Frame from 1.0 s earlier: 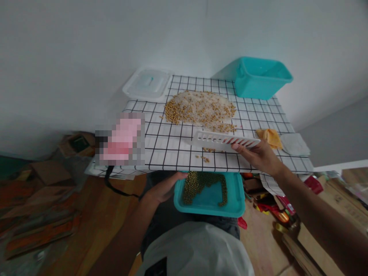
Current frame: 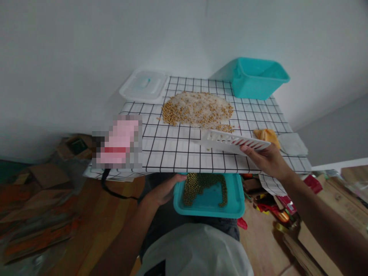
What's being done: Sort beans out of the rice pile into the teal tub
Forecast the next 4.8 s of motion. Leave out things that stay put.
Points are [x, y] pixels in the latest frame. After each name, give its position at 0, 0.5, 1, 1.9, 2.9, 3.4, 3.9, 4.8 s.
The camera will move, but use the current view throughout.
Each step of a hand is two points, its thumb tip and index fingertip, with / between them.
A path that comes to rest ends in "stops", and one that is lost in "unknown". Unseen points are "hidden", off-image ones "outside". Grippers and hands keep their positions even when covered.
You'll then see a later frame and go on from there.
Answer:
white slotted plastic scraper: [233, 143] [253, 140] [256, 123] [240, 140] [250, 147] [234, 163] [234, 157] [234, 149]
teal tub with beans: [209, 194] [209, 194] [211, 195] [218, 193] [221, 193] [219, 194] stops
left hand: [189, 177]/[194, 178] [190, 177]/[195, 179] [191, 177]/[198, 178] [197, 178]/[202, 180] [199, 177]/[205, 178] [200, 178]/[206, 175] [197, 178]/[202, 177] [197, 179]/[203, 177]
right hand: [241, 150]/[234, 144] [260, 148]/[254, 142] [262, 129]/[257, 126] [243, 151]/[238, 148] [252, 161]/[247, 149] [234, 182]/[232, 163] unknown

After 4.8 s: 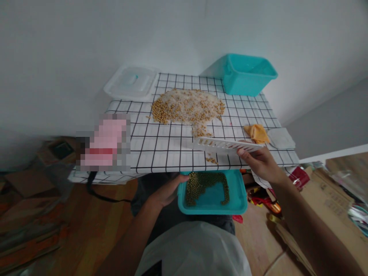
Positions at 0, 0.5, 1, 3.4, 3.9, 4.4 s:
white slotted plastic scraper: [225, 146] [231, 168] [214, 113] [252, 164] [252, 164] [216, 144]
right hand: [239, 153]/[229, 147] [243, 172]/[232, 168] [227, 115]/[219, 114] [263, 175]/[258, 167] [261, 175]/[257, 167] [229, 150]/[221, 142]

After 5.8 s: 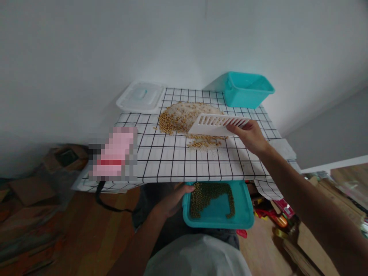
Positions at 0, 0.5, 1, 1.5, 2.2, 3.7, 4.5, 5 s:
white slotted plastic scraper: [219, 125] [293, 167] [272, 191] [231, 122] [213, 124] [177, 155] [222, 154] [203, 171]
teal tub with beans: [217, 204] [225, 202] [227, 201] [210, 202] [203, 204] hidden [195, 204] [200, 204]
left hand: [195, 188]/[200, 184] [202, 187]/[206, 187] [205, 185]/[208, 186] [188, 187]/[196, 185] [180, 188]/[188, 187] unknown
right hand: [228, 127]/[225, 121] [297, 174]/[294, 168] [281, 203]/[276, 194] [241, 123]/[236, 118] [226, 124]/[219, 120] [190, 151]/[185, 150] [234, 158]/[229, 153] [218, 172]/[211, 168]

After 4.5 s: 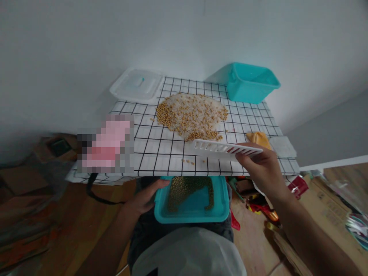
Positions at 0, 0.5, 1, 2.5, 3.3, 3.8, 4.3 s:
white slotted plastic scraper: [223, 150] [202, 166] hidden [198, 94] [183, 94] [160, 99] [172, 102]
teal tub with beans: [192, 199] [197, 199] [202, 199] [198, 202] [198, 200] [189, 201] [188, 200]
right hand: [236, 154]/[230, 148] [218, 168]/[211, 163] unknown

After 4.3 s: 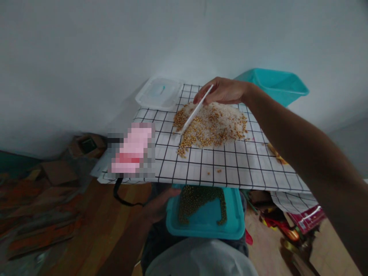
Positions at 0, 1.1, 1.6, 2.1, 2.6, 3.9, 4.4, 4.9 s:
white slotted plastic scraper: [195, 111] [220, 162] [194, 161] [189, 154] [200, 181] [281, 176] [234, 167] [243, 182]
teal tub with beans: [205, 211] [194, 208] [194, 208] [191, 209] [190, 209] [216, 211] [205, 208] hidden
left hand: [183, 190]/[188, 191] [174, 189]/[180, 191] [172, 191]/[179, 188] [170, 190]/[177, 189] [168, 190]/[176, 192] [194, 191]/[199, 191] [183, 189]/[189, 190] unknown
right hand: [204, 106]/[199, 102] [232, 175]/[227, 167] [207, 176]/[201, 167] [205, 164]/[198, 159] [218, 181]/[206, 180] [298, 188]/[294, 179] [252, 176]/[245, 169] [256, 181]/[253, 180]

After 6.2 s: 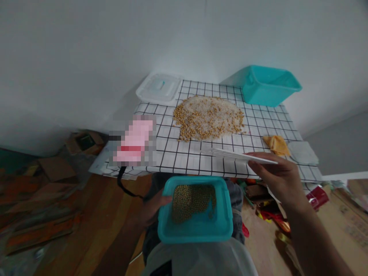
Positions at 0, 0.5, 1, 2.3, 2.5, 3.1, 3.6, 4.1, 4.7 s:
white slotted plastic scraper: [240, 156] [218, 156] [199, 121] [196, 123] [198, 122] [213, 137] [227, 150] [220, 158] [212, 138]
teal tub with beans: [195, 209] [196, 211] [192, 206] [193, 202] [191, 201] [193, 200] [204, 199] stops
left hand: [174, 196]/[181, 186] [175, 197]/[181, 185] [170, 192]/[178, 185] [171, 188]/[177, 185] [171, 186]/[177, 186] [171, 184]/[178, 181] [181, 183]/[187, 179] stops
right hand: [251, 165]/[248, 157] [244, 165]/[224, 159] [209, 98]/[193, 105] [202, 117]/[191, 124] [204, 119]/[194, 124] unknown

